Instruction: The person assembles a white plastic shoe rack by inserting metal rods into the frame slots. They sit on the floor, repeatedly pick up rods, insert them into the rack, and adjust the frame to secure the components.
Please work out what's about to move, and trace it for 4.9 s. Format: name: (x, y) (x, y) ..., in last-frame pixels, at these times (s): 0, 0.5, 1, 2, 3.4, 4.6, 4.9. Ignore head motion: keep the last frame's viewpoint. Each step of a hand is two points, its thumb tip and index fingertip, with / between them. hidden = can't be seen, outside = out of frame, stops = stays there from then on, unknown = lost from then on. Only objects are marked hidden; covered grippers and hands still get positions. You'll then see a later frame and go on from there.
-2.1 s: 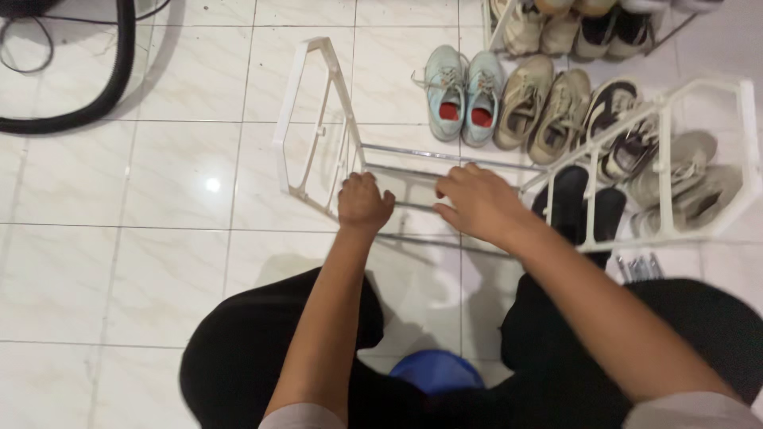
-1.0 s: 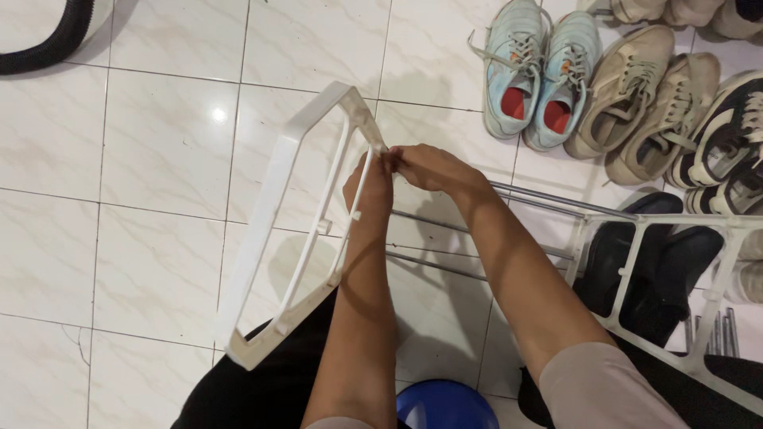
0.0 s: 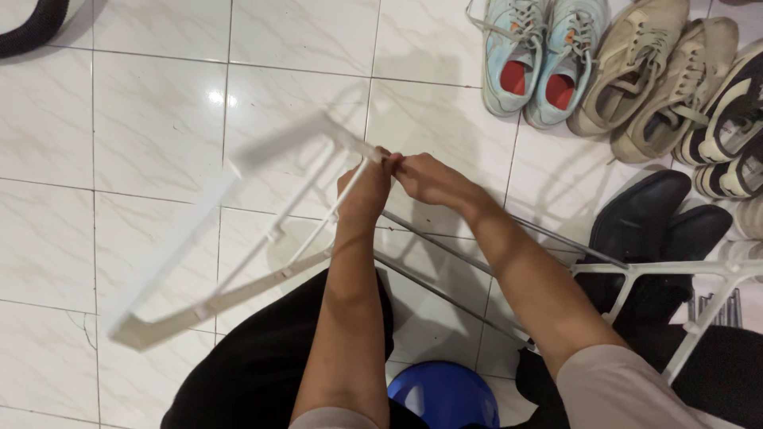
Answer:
white plastic shoe rack with metal crossbars: (459, 250) (458, 250) (455, 269) (452, 270) (453, 264) (447, 268) (441, 264)
silver metal rod: (507, 214) (518, 217) (509, 230) (500, 237) (501, 221) (501, 228) (499, 231)
silver metal rod: (451, 300) (445, 296) (444, 317) (440, 317) (436, 306) (428, 308) (436, 315)
left hand: (397, 157)/(387, 165) (398, 154)/(391, 164) (402, 169)/(392, 175) (414, 152)/(402, 163) (408, 141)/(394, 158) (409, 148)/(392, 175) (398, 140)/(385, 176)
right hand: (392, 164)/(398, 178) (401, 171)/(402, 175) (397, 173)/(404, 189) (406, 185)/(406, 178) (415, 191)/(420, 171) (400, 194)/(405, 183) (400, 194)/(398, 196)

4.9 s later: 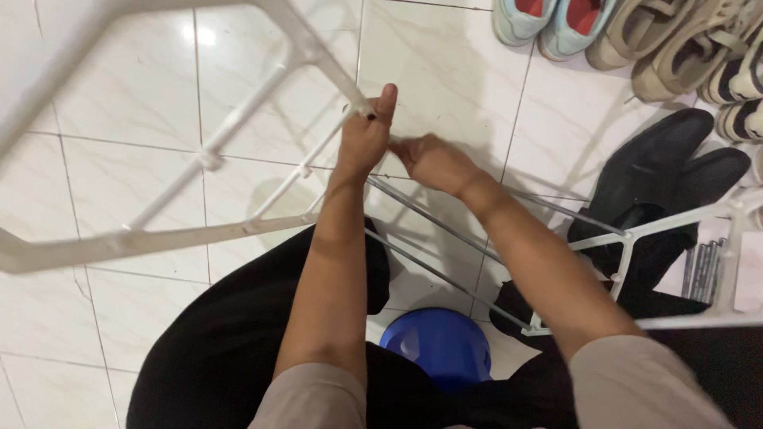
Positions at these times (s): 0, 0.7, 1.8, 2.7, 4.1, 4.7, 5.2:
white plastic shoe rack with metal crossbars: (441, 224) (437, 215) (477, 211) (462, 192) (434, 207) (439, 210) (415, 208)
silver metal rod: (503, 188) (505, 147) (508, 128) (491, 130) (422, 135) (433, 143) (404, 142)
silver metal rod: (435, 276) (430, 262) (461, 254) (450, 247) (432, 256) (482, 264) (461, 257)
left hand: (393, 87)/(381, 130) (380, 81)/(375, 110) (519, 139)/(518, 130) (544, 150)/(511, 138) (548, 156)/(531, 162) (551, 168)/(553, 144) (547, 153)/(529, 159)
right hand: (397, 150)/(396, 153) (472, 152)/(484, 137) (545, 165)/(558, 141) (594, 306)/(586, 305) (573, 145)/(572, 148) (584, 142)/(599, 142) (549, 144)/(557, 149)

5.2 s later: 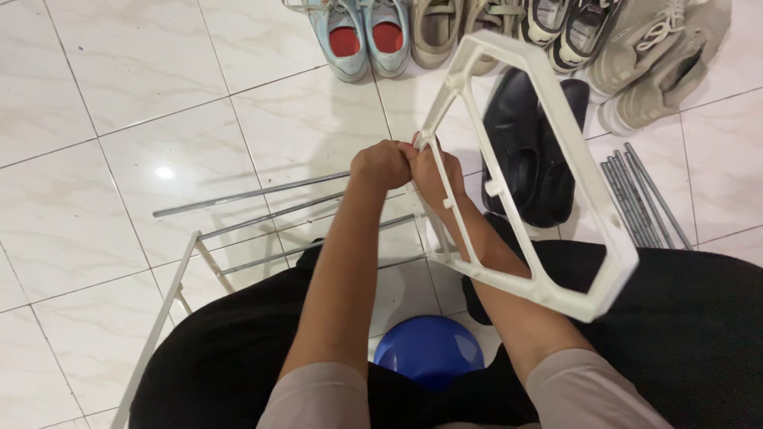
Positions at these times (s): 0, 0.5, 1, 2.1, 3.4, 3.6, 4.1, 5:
white plastic shoe rack with metal crossbars: (322, 236) (327, 234) (329, 228) (323, 172) (318, 180) stops
silver metal rod: (286, 186) (302, 190) (289, 192) (269, 218) (324, 259) (323, 267) (467, 291) outside
silver metal rod: (381, 265) (383, 263) (371, 265) (325, 203) (325, 212) stops
left hand: (405, 153)/(401, 163) (413, 156)/(407, 153) (411, 155)/(392, 163) (421, 190)/(405, 189) (439, 240)/(438, 218) (458, 262)/(453, 226) (440, 301)/(416, 287) outside
right hand: (401, 145)/(416, 147) (408, 139)/(424, 145) (414, 133)/(439, 136) (439, 146)/(444, 150) (462, 244)/(458, 226) (470, 263)/(465, 251) (644, 313)/(626, 294) outside

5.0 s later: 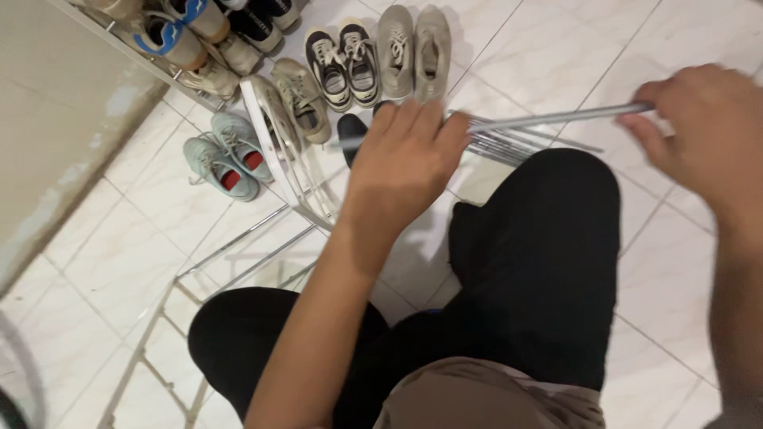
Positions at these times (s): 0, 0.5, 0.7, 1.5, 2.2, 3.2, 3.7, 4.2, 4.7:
white plastic shoe rack with metal crossbars: (250, 265) (250, 265) (250, 265) (250, 265) (250, 265) (250, 265) (250, 265) (220, 245) (251, 243)
silver metal rod: (501, 124) (599, 105) (560, 126) (517, 156) (509, 154) (435, 106) (435, 106) hidden hidden
silver metal rod: (290, 279) (290, 279) (290, 279) (290, 279) (290, 279) (290, 279) (290, 279) (243, 267) (268, 267)
left hand: (459, 136)/(456, 120) (487, 104)/(484, 99) (464, 114)/(464, 110) (442, 151)/(447, 146) (444, 157)/(446, 144) (377, 218)/(370, 205) (212, 271)/(199, 267) (240, 272)/(236, 276) (249, 315)/(237, 310)
right hand: (629, 119)/(652, 110) (622, 117)/(625, 111) (588, 141)/(589, 136) (541, 166)/(544, 164) (531, 168)/(539, 155) (471, 110)/(474, 94) (268, 227)/(277, 200) (252, 265)/(256, 252) (290, 259)/(283, 248)

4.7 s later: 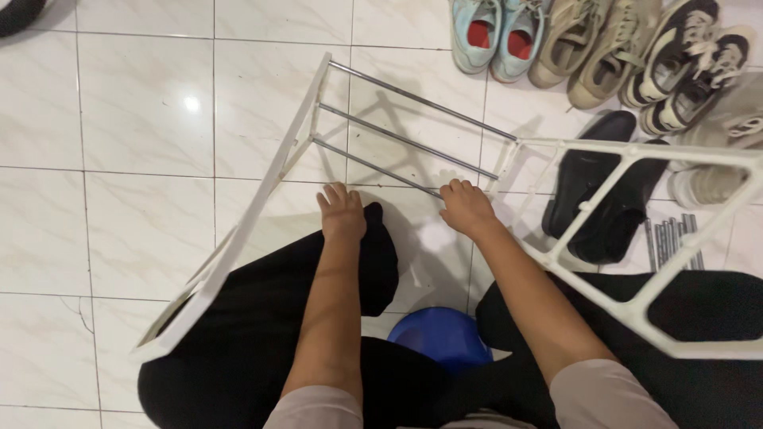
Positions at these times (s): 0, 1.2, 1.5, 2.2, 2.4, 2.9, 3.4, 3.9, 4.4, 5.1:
white plastic shoe rack with metal crossbars: (408, 143) (449, 148) (468, 166) (503, 151) (505, 152) (499, 163) (510, 174) (480, 177) (477, 180) (465, 166)
silver metal rod: (396, 178) (452, 192) (470, 213) (506, 184) (508, 186) (498, 204) (516, 201) (474, 214) (459, 204) (452, 186)
left hand: (356, 210)/(348, 191) (341, 191)/(340, 187) (358, 196)/(356, 189) (363, 105)/(368, 138) (366, 110)/(373, 139) (365, 125)/(372, 155) (360, 117)/(367, 151) (337, 124)/(348, 156) (345, 128)/(353, 151) (470, 206)/(459, 186)
right hand: (443, 213)/(447, 196) (425, 197)/(431, 185) (393, 200)/(399, 196) (407, 173)/(416, 172) (385, 173)/(385, 165) (375, 181)/(374, 185) (385, 180)/(388, 182) (340, 194)/(352, 204) (416, 200)/(434, 196) (481, 211)/(482, 193)

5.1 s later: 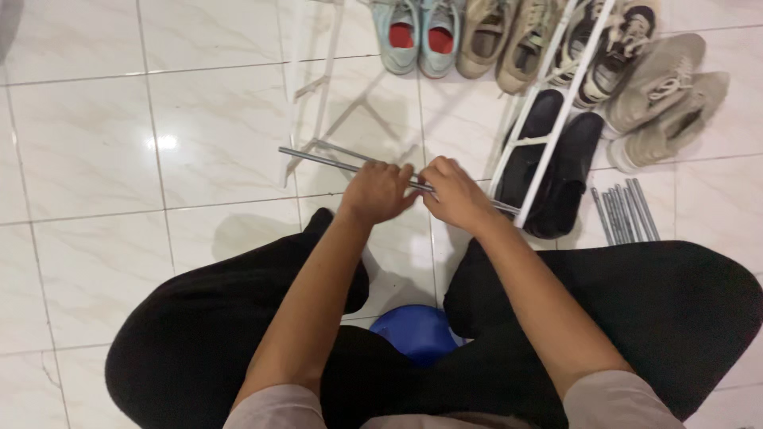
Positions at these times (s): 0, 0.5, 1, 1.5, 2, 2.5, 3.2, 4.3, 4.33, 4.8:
white plastic shoe rack with metal crossbars: (411, 161) (403, 160) (409, 163) (407, 161) (398, 170) (371, 168) (363, 167) (385, 135) (385, 135) (375, 136)
silver metal rod: (399, 180) (392, 184) (392, 190) (384, 193) (374, 186) (342, 193) (314, 196) (350, 191) (350, 192) (437, 207)
left hand: (415, 194)/(402, 178) (466, 199)/(464, 193) (493, 202)/(491, 202) (500, 203)/(487, 203) (493, 194)/(480, 196) (472, 197)/(448, 191) (444, 189)/(426, 192) (461, 213)/(448, 204) (462, 213)/(450, 205) (509, 213)/(511, 202)
right hand: (424, 198)/(422, 181) (511, 182)/(512, 184) (521, 172)/(509, 185) (519, 169)/(504, 184) (512, 148)/(510, 177) (470, 144)/(474, 172) (465, 125)/(462, 147) (489, 159)/(490, 151) (487, 161)/(488, 153) (469, 183)/(474, 175)

